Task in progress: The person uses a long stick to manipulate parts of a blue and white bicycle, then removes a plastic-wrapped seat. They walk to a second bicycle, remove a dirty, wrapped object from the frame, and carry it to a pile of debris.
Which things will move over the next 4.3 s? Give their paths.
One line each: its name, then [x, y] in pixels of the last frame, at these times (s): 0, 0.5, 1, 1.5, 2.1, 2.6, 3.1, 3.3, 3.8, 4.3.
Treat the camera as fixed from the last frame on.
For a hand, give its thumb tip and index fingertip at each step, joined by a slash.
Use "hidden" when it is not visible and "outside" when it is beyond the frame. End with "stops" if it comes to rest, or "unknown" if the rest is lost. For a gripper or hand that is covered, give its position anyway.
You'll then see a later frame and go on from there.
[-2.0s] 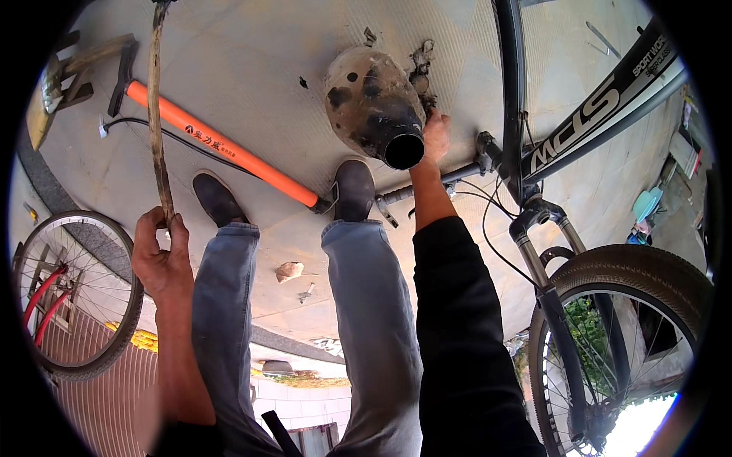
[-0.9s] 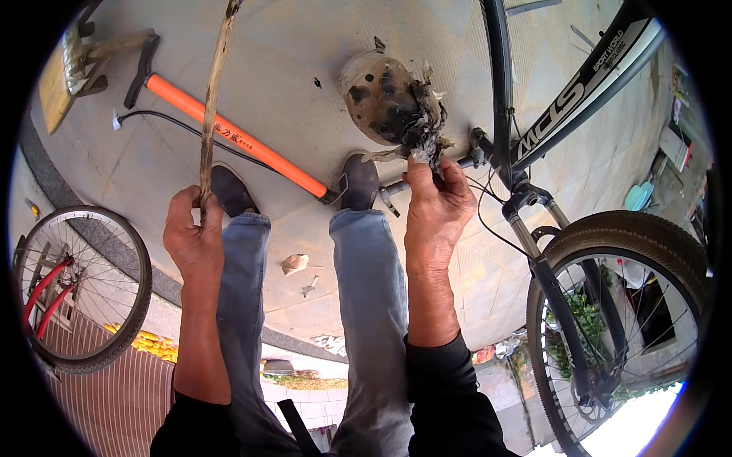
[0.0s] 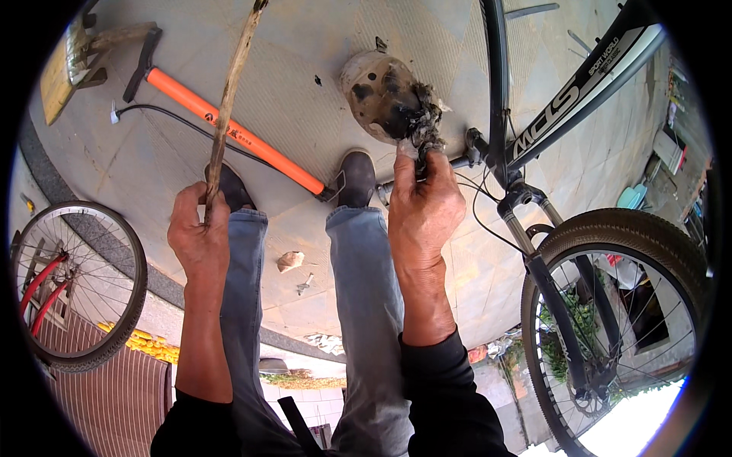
long wooden stick with black greasy tip: [221, 131] [223, 129] [224, 125] [233, 129] [248, 128] [287, 128] [280, 129] [276, 132] [275, 131] [268, 130]
bottle cap with ragged plastic wrap: [426, 133] [422, 138] [418, 144] [420, 142] [438, 136] [437, 149] [439, 131] [430, 129] [427, 126] [430, 123]
left hand: [217, 197]/[208, 187] [218, 196]/[210, 186] [218, 192]/[209, 183] [224, 191]/[216, 183] [230, 193]/[222, 182] [246, 201]/[236, 187] [241, 200]/[230, 188] [239, 200]/[229, 189] [237, 201]/[228, 187] [234, 201]/[223, 191]
right hand: [408, 155]/[416, 163] [384, 145]/[396, 171] [409, 207]/[415, 207] [433, 91]/[441, 98] [478, 107]/[471, 123] [455, 156]/[444, 163] [422, 144]/[449, 128] [415, 149]/[442, 127] [417, 148]/[437, 119] [418, 145]/[438, 116]

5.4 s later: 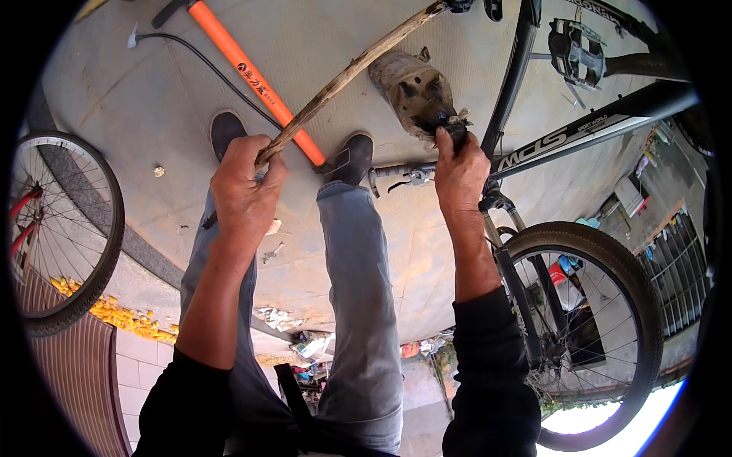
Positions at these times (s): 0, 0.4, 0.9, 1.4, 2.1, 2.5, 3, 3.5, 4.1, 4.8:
long wooden stick with black greasy tip: [324, 97] [314, 90] [309, 85] [309, 83] [309, 89] [300, 92] [301, 86] [309, 85] [257, 69] [194, 337]
dirty oil-stained plastic bottle: [415, 96] [415, 96] [415, 96] [415, 96] [415, 96] [416, 97] [416, 94] [422, 102] [429, 133] [398, 384]
bottle cap with ragged plastic wrap: [454, 130] [457, 135] [452, 133] [454, 132] [445, 128] [456, 136] [463, 139] [465, 145] [469, 177] [398, 396]
left hand: [276, 156]/[271, 144] [269, 157]/[262, 146] [266, 151]/[258, 139] [266, 150]/[259, 139] [264, 158]/[257, 147] [257, 160]/[251, 148] [258, 154]/[253, 140] [263, 153]/[257, 140] [223, 173]/[214, 160] [168, 375]/[158, 375]
right hand: [440, 134]/[455, 142] [442, 148]/[472, 139] [442, 146]/[467, 141] [438, 129]/[456, 147] [392, 153]/[405, 163] [405, 97]/[413, 126] [421, 93]/[422, 127] [425, 110]/[439, 120] [428, 150]/[449, 147] [375, 404]/[408, 375]

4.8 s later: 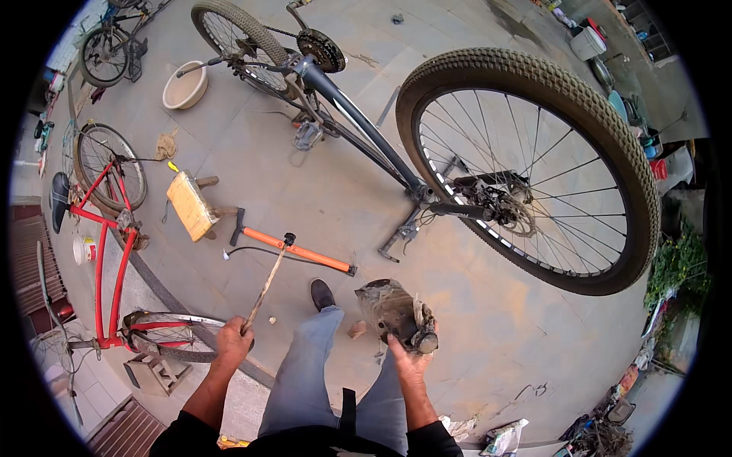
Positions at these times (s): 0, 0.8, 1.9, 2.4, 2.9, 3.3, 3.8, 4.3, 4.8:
long wooden stick with black greasy tip: [261, 297] [403, 329] [604, 302] [624, 314] [641, 324] [644, 326] [653, 331] [652, 331] [656, 344]
dirty oil-stained plastic bottle: [391, 312] [532, 422] [564, 432] [588, 426] [595, 413] [612, 405] [622, 397] [629, 395] [629, 393]
bottle cap with ragged plastic wrap: [426, 339] [521, 436] [562, 445] [587, 439] [596, 423] [613, 414] [622, 404] [630, 401] [630, 398]
left hand: [249, 329]/[244, 328] [374, 358]/[370, 343] [603, 311]/[603, 299] [623, 317]/[625, 313] [641, 327]/[642, 324] [645, 328]/[646, 326] [653, 333]/[654, 330] [653, 333]/[653, 332] [656, 345]/[656, 344]
right hand: [389, 340]/[428, 320] [515, 428]/[523, 432] [562, 434]/[558, 438] [587, 430]/[582, 435] [596, 415]/[589, 422] [613, 406]/[608, 413] [622, 399]/[619, 402] [629, 397]/[627, 401] [629, 394]/[627, 397]

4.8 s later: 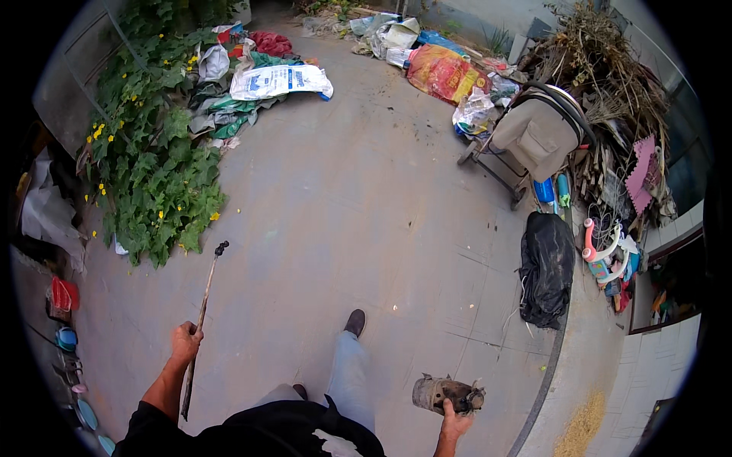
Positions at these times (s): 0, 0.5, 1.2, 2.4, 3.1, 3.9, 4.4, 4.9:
long wooden stick with black greasy tip: [201, 316] [244, 234] [300, 90] [302, 23] [297, 11] [313, 7] stops
dirty oil-stained plastic bottle: [445, 395] [484, 216] [450, 74] [384, 2] outside [344, 4] stops
bottle cap with ragged plastic wrap: [476, 399] [512, 219] [466, 71] outside outside [349, 5] stops
left hand: [200, 334]/[197, 336] [243, 244]/[238, 248] [302, 92]/[297, 96] [304, 22]/[303, 23] [299, 10]/[299, 10] [316, 3]/[315, 2] stops
right hand: [450, 400]/[467, 395] [487, 239]/[501, 239] [456, 88]/[469, 92] [390, 9]/[396, 10] outside [346, 10]/[352, 10] stops

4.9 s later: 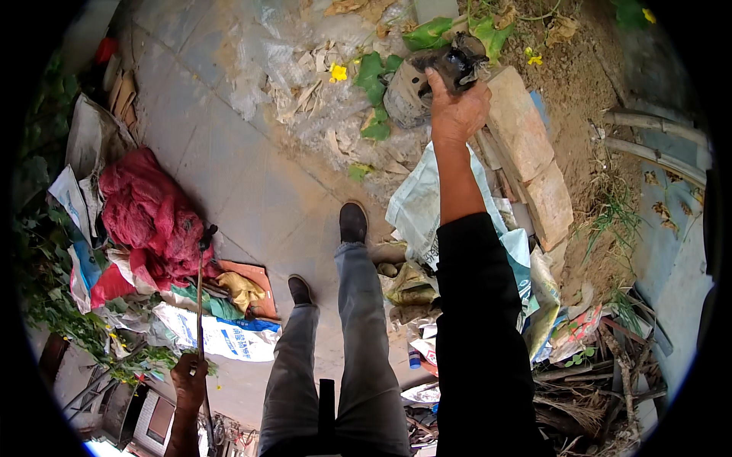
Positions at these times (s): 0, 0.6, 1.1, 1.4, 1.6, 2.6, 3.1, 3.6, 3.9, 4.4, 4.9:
long wooden stick with black greasy tip: [200, 331] [202, 317] [213, 299] [225, 280] [228, 276] [231, 267] [232, 268] [367, 148] [501, 120] [520, 126] [518, 113]
dirty oil-stained plastic bottle: [428, 82] [417, 72] [416, 104] [407, 116] [404, 112] [414, 111] [418, 102] stops
bottle cap with ragged plastic wrap: [469, 50] [446, 28] [443, 97] [418, 130] [412, 124] [459, 107] [466, 85] [459, 80] stops
left hand: [203, 365]/[200, 365] [206, 356]/[204, 355] [216, 336]/[212, 333] [224, 328]/[220, 324] [225, 325]/[222, 321] [227, 314]/[225, 310] [231, 315]/[228, 311] [351, 219]/[346, 210] [507, 150]/[502, 148] [364, 208]/[358, 200] [274, 281]/[268, 273]
right hand: [424, 76]/[471, 80] [412, 62]/[463, 68] [406, 114]/[463, 101] [394, 143]/[453, 116] [395, 136]/[447, 106] [417, 111]/[438, 99] [425, 106]/[464, 103] [430, 219]/[437, 206] [460, 212]/[473, 201] [537, 179]/[546, 171] [505, 229]/[515, 223]

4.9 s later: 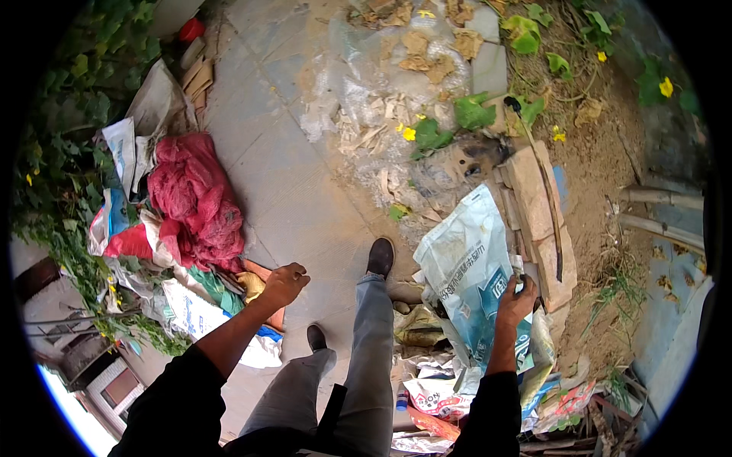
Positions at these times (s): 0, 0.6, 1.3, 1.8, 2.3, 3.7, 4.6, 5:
left hand: [310, 278]/[306, 271] [235, 389]/[236, 385] outside outside [268, 455]/[273, 455] [215, 437]/[217, 436] [200, 432]/[202, 432] [188, 430]/[190, 429]
right hand: [518, 280]/[527, 277] [398, 356]/[412, 344] [202, 350]/[203, 341] [216, 389]/[215, 384] [176, 387]/[177, 381] [164, 386]/[164, 384] [160, 396]/[160, 395] [164, 397]/[165, 396]

